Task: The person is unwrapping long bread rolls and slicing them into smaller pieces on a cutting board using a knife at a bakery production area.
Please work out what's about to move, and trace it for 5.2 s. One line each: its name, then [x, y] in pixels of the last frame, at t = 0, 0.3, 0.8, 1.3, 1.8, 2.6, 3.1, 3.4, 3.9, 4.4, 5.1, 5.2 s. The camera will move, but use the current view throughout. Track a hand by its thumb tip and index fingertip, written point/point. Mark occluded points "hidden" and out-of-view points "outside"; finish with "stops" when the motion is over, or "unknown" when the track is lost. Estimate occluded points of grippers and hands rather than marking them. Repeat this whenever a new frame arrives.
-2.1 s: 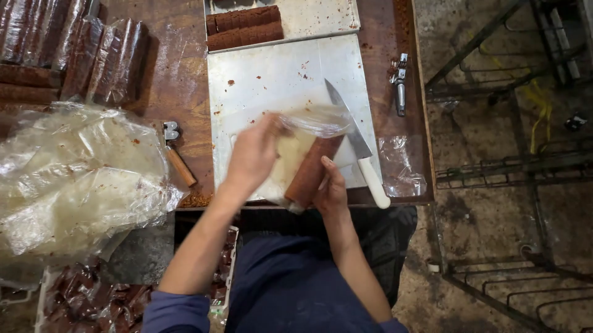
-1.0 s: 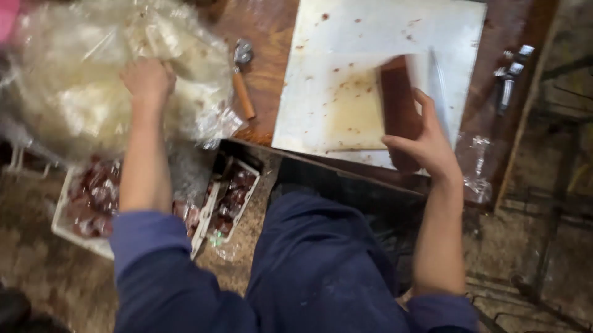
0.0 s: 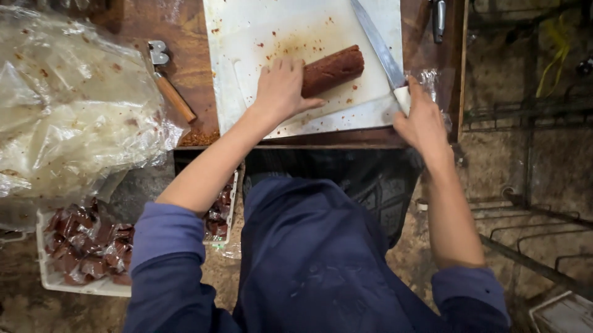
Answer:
white-handled knife: [390, 68] [393, 100] [369, 107] [341, 44] [353, 102] [328, 42] [346, 104] [343, 96] [316, 43] [336, 105] [325, 93] [311, 63]
left hand: [326, 104]/[297, 64] [347, 79]/[341, 53] [344, 81]/[346, 61] [341, 81]/[341, 61] [344, 78]/[341, 58] [328, 87]/[331, 68] [333, 84]/[328, 63] [322, 87]/[322, 66] [320, 84]/[320, 62] [322, 95]/[324, 69] [313, 100]/[315, 78] [314, 99]/[314, 78]
right hand: [398, 112]/[412, 77] [398, 137]/[404, 115] [381, 167]/[385, 135] [345, 94]/[349, 57] [358, 155]/[364, 121] [335, 100]/[334, 68] [356, 165]/[360, 129] [357, 162]/[361, 126] [323, 95]/[325, 58] [346, 160]/[345, 126] [341, 159]/[338, 123] [324, 124]/[324, 86]

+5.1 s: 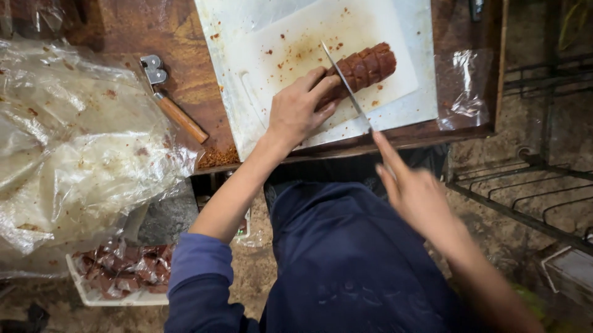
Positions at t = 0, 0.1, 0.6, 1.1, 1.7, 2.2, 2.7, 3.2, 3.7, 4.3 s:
white-handled knife: [358, 106] [339, 74] [361, 127] [362, 121] [321, 65] [355, 133] [316, 87] [340, 132] [335, 134] [326, 127]
left hand: [336, 104]/[339, 81] [337, 103]/[337, 81] [339, 97]/[335, 76] [327, 107]/[324, 86] [327, 101]/[323, 80] [314, 116]/[316, 97] [313, 116]/[317, 94] [317, 115]/[318, 95] [306, 124]/[307, 103] [308, 119]/[306, 101]
right hand: [379, 175]/[372, 135] [355, 136]/[353, 94] [382, 190]/[381, 151] [387, 183]/[385, 144] [336, 125]/[335, 90] [381, 202]/[381, 165] [338, 149]/[330, 110] [360, 190]/[354, 153] [362, 197]/[353, 161] [350, 182]/[340, 148]

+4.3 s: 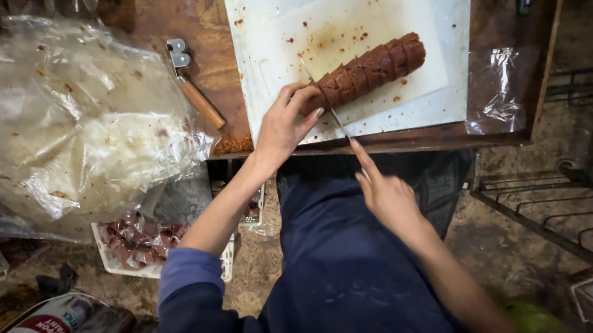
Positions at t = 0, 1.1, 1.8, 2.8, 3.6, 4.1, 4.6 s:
brown bread roll: [359, 76] [362, 69] [364, 80] [363, 79] hidden hidden outside
white-handled knife: [338, 121] [299, 83] [316, 114] [451, 33] [450, 39] stops
left hand: [321, 111]/[320, 93] [310, 114]/[303, 97] [311, 117]/[301, 101] [329, 123]/[307, 81] unknown
right hand: [358, 180]/[351, 144] [320, 136]/[310, 103] [333, 159]/[322, 126] [423, 94]/[441, 47] outside outside [398, 93]/[408, 67]

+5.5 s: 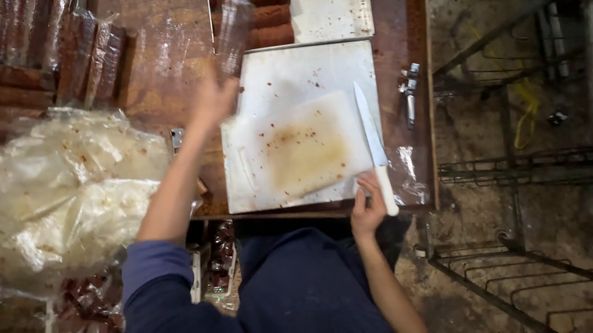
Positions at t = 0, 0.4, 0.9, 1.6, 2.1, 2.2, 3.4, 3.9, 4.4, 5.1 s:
brown bread roll: [232, 44] [362, 190] [369, 198] [301, 167] [318, 162] [312, 157] [301, 167] [301, 162] stops
white-handled knife: [375, 148] [375, 148] [375, 148] [375, 148] [375, 148] [375, 148] [362, 180] [347, 181] [328, 134] [341, 179]
clear plastic wrapper: [232, 44] [351, 187] [183, 108] [82, 185] [84, 184] [84, 184] [84, 184] hidden hidden hidden
left hand: [234, 80]/[212, 55] [340, 175]/[336, 174] [113, 116]/[120, 90] [133, 186]/[135, 187] [315, 178]/[322, 152] [316, 175]/[315, 148] [332, 162]/[333, 146] [332, 158]/[329, 144] [329, 152]/[329, 142] [320, 159]/[320, 144]
right hand: [364, 188]/[359, 182] [378, 175]/[353, 168] [380, 189]/[360, 174] [303, 183]/[299, 154] [386, 183]/[399, 165] [376, 195]/[390, 182] [366, 207]/[370, 187] [359, 228]/[360, 203] [333, 173]/[333, 148] [352, 224]/[353, 194]

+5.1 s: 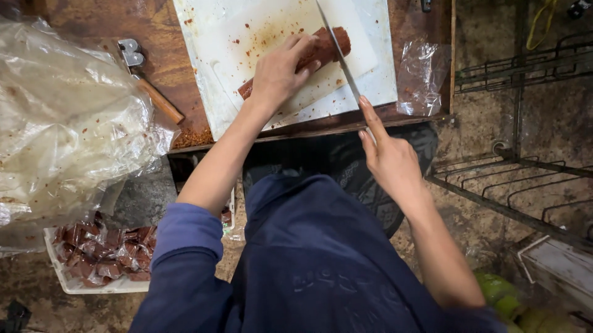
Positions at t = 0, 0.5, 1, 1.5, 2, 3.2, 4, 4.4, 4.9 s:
white-handled knife: [350, 79] [312, 30] [332, 85] [324, 82] [287, 27] [273, 28] [306, 102] [267, 43] [314, 123]
left hand: [318, 63]/[317, 42] [318, 61]/[318, 41] [317, 54]/[310, 45] [308, 67]/[304, 45] [306, 66]/[303, 49] [299, 80]/[298, 56] [291, 91]/[290, 65] [292, 87]/[293, 66] [288, 97]/[285, 65]
right hand: [362, 136]/[364, 99] [328, 93]/[325, 51] [344, 136]/[346, 102] [346, 142]/[345, 108] [305, 88]/[297, 46] [292, 88]/[283, 48] [335, 163]/[328, 125] [293, 101]/[283, 63] [340, 180]/[336, 147]

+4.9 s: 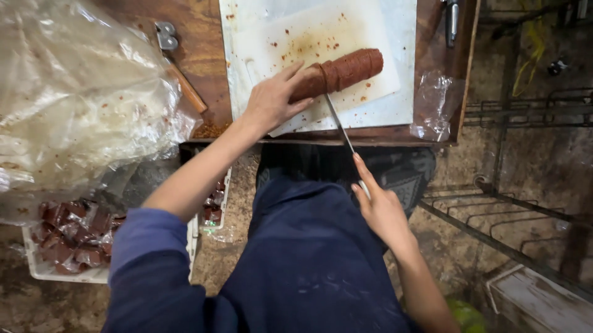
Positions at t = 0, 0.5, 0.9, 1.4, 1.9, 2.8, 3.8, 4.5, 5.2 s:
brown bread roll: [326, 79] [326, 78] [328, 77] [331, 81] [331, 78] [332, 80] [326, 85] [331, 79] outside
white-handled knife: [342, 131] [328, 112] [307, 65] [331, 114] [316, 107] [319, 129] [317, 136] [402, 57] [417, 52]
left hand: [314, 103]/[318, 73] [306, 102]/[314, 78] [309, 98]/[311, 78] [304, 110]/[305, 83] [300, 109]/[301, 89] [293, 114]/[289, 95] [289, 114]/[278, 93] [300, 117]/[282, 91] outside
right hand: [355, 189]/[357, 157] [340, 170]/[339, 134] [316, 126]/[313, 90] [342, 173]/[340, 139] [332, 167]/[328, 133] [337, 184]/[330, 152] [330, 186]/[324, 154] [386, 108]/[401, 71] outside

